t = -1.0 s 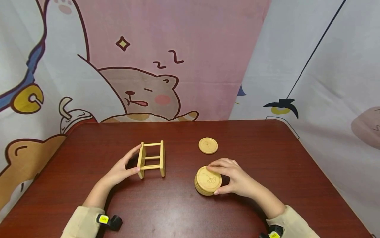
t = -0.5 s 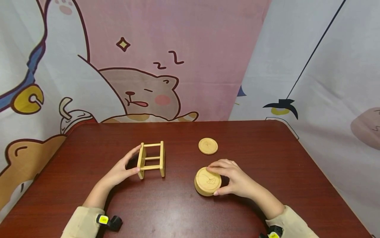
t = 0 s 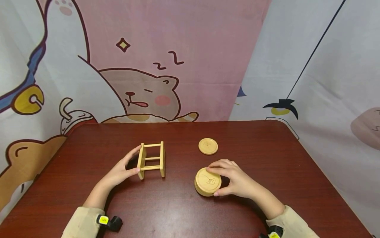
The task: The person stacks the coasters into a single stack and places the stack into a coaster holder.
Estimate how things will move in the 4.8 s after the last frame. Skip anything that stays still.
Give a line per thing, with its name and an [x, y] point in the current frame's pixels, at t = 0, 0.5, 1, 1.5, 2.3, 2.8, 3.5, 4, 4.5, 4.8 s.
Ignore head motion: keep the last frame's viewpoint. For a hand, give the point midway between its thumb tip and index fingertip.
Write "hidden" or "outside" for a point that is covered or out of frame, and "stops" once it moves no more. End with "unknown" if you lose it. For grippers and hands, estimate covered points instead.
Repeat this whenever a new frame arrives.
right hand: [215, 183] [217, 172] [219, 157] [217, 149] [214, 147] [212, 147] [211, 147] [212, 147] stops

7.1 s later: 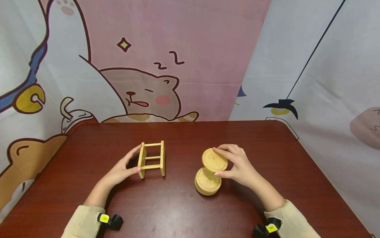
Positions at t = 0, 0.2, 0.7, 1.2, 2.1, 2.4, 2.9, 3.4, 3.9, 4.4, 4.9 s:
round wooden coaster: [214, 160] [214, 162] [213, 168] [211, 173] [210, 177] stops
right hand: [218, 163] [218, 164] [216, 170] [214, 176] [212, 179] [212, 180] [212, 180] [213, 180] [215, 178] [220, 181] [221, 183]

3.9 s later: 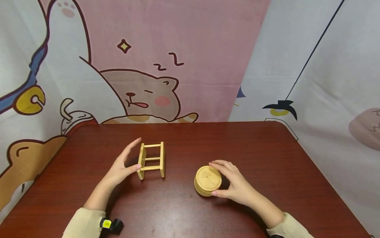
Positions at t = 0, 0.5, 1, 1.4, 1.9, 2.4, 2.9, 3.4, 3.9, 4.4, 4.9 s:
left hand: [145, 153] [158, 157] [182, 171] [194, 178] [203, 179] [209, 179] [211, 178] [213, 178] [211, 177] stops
right hand: [215, 179] [219, 181] [220, 184] [219, 184] [217, 185] [217, 185] [215, 185] [214, 184] [212, 183] [213, 182] [214, 180]

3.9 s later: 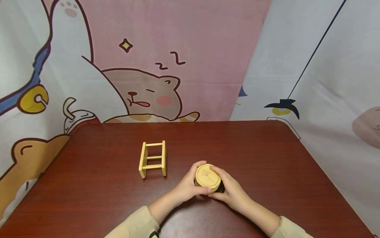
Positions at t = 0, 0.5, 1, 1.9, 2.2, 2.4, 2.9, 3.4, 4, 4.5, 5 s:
stack of wooden coasters: [208, 178] [208, 177] [207, 175] [206, 169] [206, 168] [207, 167] [208, 167] [210, 168] [213, 172] [215, 176] [214, 177]
left hand: [213, 176] [213, 175] [211, 173] [206, 163] [205, 162] [205, 161] [206, 161] [209, 164] [212, 165] [215, 171] [215, 174]
right hand: [214, 182] [214, 181] [215, 178] [215, 171] [214, 169] [213, 170] [214, 170] [216, 172] [220, 175] [222, 179] [220, 179]

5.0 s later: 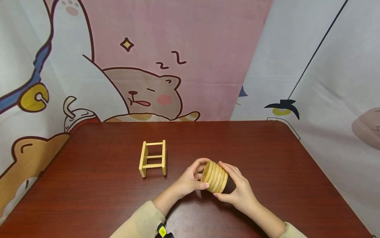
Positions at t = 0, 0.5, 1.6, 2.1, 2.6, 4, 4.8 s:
stack of wooden coasters: [214, 177] [214, 178] [215, 178] [215, 179] [216, 180] [213, 179] [203, 169]
left hand: [215, 174] [216, 175] [217, 175] [217, 177] [218, 179] [215, 178] [204, 168]
right hand: [221, 179] [220, 179] [222, 181] [222, 182] [222, 183] [218, 184] [208, 173]

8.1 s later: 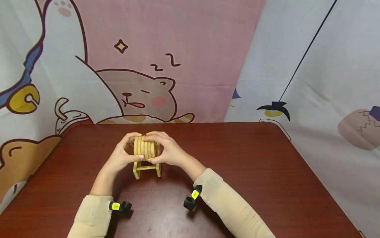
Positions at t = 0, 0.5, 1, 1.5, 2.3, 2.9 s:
stack of wooden coasters: [145, 148] [145, 150] [146, 152] [146, 153] [147, 154] [147, 156]

